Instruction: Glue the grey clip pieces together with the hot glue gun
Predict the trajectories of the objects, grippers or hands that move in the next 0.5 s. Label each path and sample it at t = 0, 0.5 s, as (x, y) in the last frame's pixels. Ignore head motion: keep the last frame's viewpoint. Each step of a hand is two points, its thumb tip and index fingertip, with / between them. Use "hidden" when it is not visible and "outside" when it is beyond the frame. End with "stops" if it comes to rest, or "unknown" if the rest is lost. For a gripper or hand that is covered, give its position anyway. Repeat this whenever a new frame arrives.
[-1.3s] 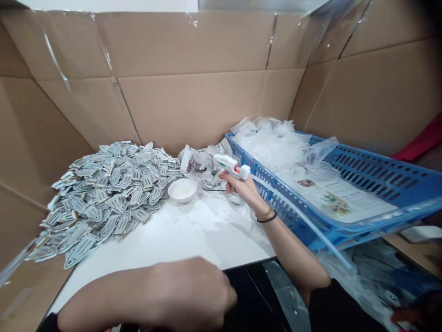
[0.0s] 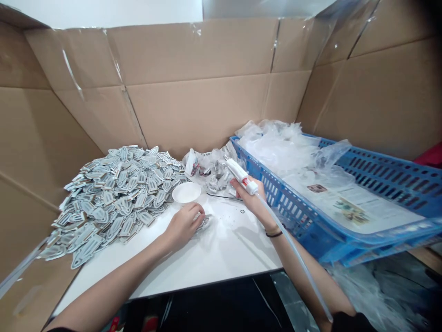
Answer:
right hand: (231, 180)/(236, 188) (225, 185)/(227, 192)

